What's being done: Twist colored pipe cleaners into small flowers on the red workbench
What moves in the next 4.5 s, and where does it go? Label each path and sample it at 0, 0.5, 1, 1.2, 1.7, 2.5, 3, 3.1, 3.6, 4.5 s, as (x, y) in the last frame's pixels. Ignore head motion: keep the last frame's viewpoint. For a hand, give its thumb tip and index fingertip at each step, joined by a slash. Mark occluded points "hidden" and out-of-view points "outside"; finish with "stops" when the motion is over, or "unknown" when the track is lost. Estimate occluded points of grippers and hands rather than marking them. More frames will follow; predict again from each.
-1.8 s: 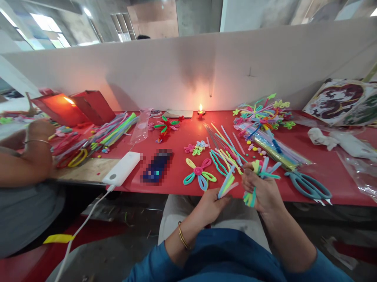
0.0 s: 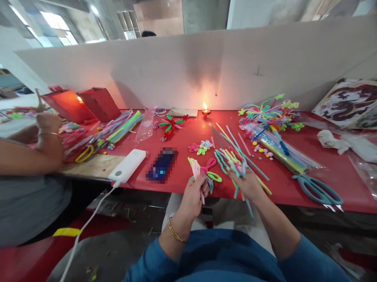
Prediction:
bundle of multicolored pipe cleaners: (237, 172) (239, 190) (232, 195) (215, 193) (213, 194) (231, 200) (252, 187) (257, 183) (247, 192) (254, 183)
small bunch of pastel pipe cleaners: (197, 175) (212, 182) (195, 175) (194, 174) (192, 174) (191, 169) (217, 189) (217, 188) (230, 194) (225, 188)
left hand: (205, 172)/(204, 183) (227, 185)/(226, 192) (202, 172)/(203, 187) (202, 172)/(203, 187) (202, 172)/(204, 182) (200, 164)/(205, 171) (232, 187)/(232, 202) (231, 188)/(232, 202) (241, 199)/(233, 210) (234, 189)/(229, 200)
right hand: (229, 172)/(228, 176) (225, 186)/(222, 188) (222, 195)/(225, 198) (219, 197)/(213, 192) (219, 196)/(211, 188) (222, 197)/(224, 203) (243, 172)/(242, 179) (256, 167)/(251, 175) (230, 185)/(233, 188) (241, 174)/(246, 182)

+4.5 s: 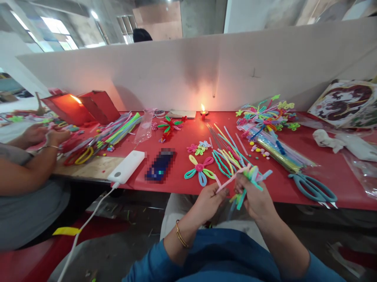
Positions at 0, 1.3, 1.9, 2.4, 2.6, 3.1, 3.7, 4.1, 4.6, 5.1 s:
bundle of multicolored pipe cleaners: (249, 182) (233, 194) (224, 190) (230, 190) (236, 193) (294, 218) (258, 209) (258, 206) (314, 227) (272, 215)
small bunch of pastel pipe cleaners: (221, 187) (207, 188) hidden hidden hidden hidden hidden hidden hidden hidden
left hand: (229, 188)/(225, 199) (204, 173)/(204, 169) (213, 174)/(212, 172) (208, 176)/(215, 170) (222, 187)/(222, 171) (268, 224)/(258, 198) (252, 201)/(255, 197) (237, 191)/(238, 193) (275, 227)/(272, 222) (243, 199)/(254, 187)
right hand: (236, 173)/(241, 181) (219, 188)/(227, 199) (212, 190)/(214, 194) (219, 188)/(221, 193) (225, 191)/(222, 187) (290, 219)/(288, 216) (241, 210)/(246, 219) (243, 202)/(244, 214) (298, 223)/(294, 218) (257, 208)/(257, 209)

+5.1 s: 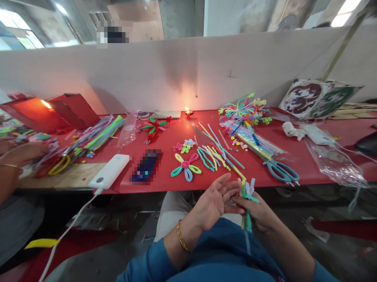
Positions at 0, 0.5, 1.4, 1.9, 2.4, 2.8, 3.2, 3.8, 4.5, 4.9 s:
bundle of multicolored pipe cleaners: (247, 198) (244, 185) (211, 193) (187, 175) (179, 172) (195, 181) (214, 192) (216, 189) (224, 185) (224, 184)
light blue pipe cleaner: hidden hidden (209, 221) (198, 188) (232, 177) hidden hidden hidden hidden hidden
left hand: (219, 187)/(230, 176) (233, 189)/(236, 187) (221, 186)/(226, 194) (187, 163)/(191, 166) (183, 166)/(184, 166) (205, 178)/(207, 179) (224, 189)/(223, 203) (228, 200)/(221, 209) (227, 192)/(221, 204) (226, 196)/(230, 199)
right hand: (235, 194)/(235, 196) (237, 172)/(234, 177) (209, 174)/(200, 179) (206, 195)/(207, 202) (232, 193)/(233, 198) (212, 196)/(214, 199) (212, 183)/(219, 193) (210, 192)/(205, 193) (219, 178)/(216, 183) (221, 181)/(214, 186)

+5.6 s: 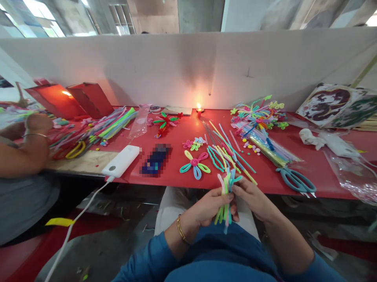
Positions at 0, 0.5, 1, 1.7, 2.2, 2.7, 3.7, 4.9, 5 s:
bundle of multicolored pipe cleaners: (227, 197) (224, 193) (220, 188) (220, 189) (221, 191) (227, 192) (222, 196) (234, 194) (233, 195)
left hand: (236, 194)/(235, 201) (232, 191)/(227, 199) (224, 179)/(225, 184) (230, 186)/(226, 193) (235, 192)/(230, 195) (232, 201)/(229, 203) (233, 196)/(229, 204) (232, 192)/(234, 207) (231, 193)/(231, 204)
right hand: (231, 185)/(222, 181) (247, 171)/(247, 172) (249, 182)/(252, 182) (234, 183)/(230, 182) (237, 176)/(237, 176) (237, 175)/(239, 178) (227, 181)/(227, 184) (233, 181)/(218, 185) (236, 187)/(220, 184)

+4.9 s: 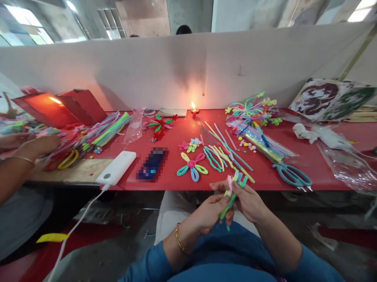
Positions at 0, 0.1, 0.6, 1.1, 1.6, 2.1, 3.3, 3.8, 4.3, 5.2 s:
bundle of multicolored pipe cleaners: (232, 195) (230, 196) (232, 193) (243, 187) (215, 182) (215, 181) (211, 188) (205, 196) (200, 189) (210, 187)
left hand: (230, 193)/(232, 208) (228, 194)/(229, 205) (232, 195)/(233, 205) (236, 201)/(233, 216) (228, 182)/(231, 180) (223, 178)/(230, 179) (226, 187)/(231, 182) (202, 173)/(210, 186) (198, 168)/(210, 170) (215, 179)/(221, 182)
right hand: (230, 182)/(215, 187) (233, 188)/(217, 185) (231, 190)/(221, 191) (250, 175)/(245, 180) (222, 190)/(217, 191) (217, 193)/(212, 192) (217, 196)/(213, 193) (222, 195)/(217, 193) (264, 183)/(264, 174) (226, 185)/(227, 196)

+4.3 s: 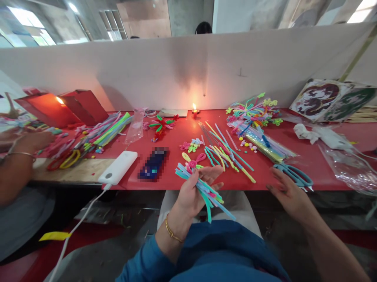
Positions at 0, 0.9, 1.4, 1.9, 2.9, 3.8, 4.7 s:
bundle of multicolored pipe cleaners: (201, 188) (211, 187) (223, 193) (225, 197) (226, 195) (222, 199) (222, 197)
left hand: (199, 168)/(211, 170) (216, 179)/(222, 182) (230, 188)/(232, 198) (232, 193)/(231, 201) (236, 195)/(234, 203) (230, 196)/(233, 198) (229, 191)/(232, 197)
right hand: (265, 183)/(265, 173) (227, 184)/(228, 196) (228, 184)/(227, 188) (229, 183)/(228, 190) (235, 182)/(233, 182) (230, 191)/(225, 187) (235, 190)/(232, 193)

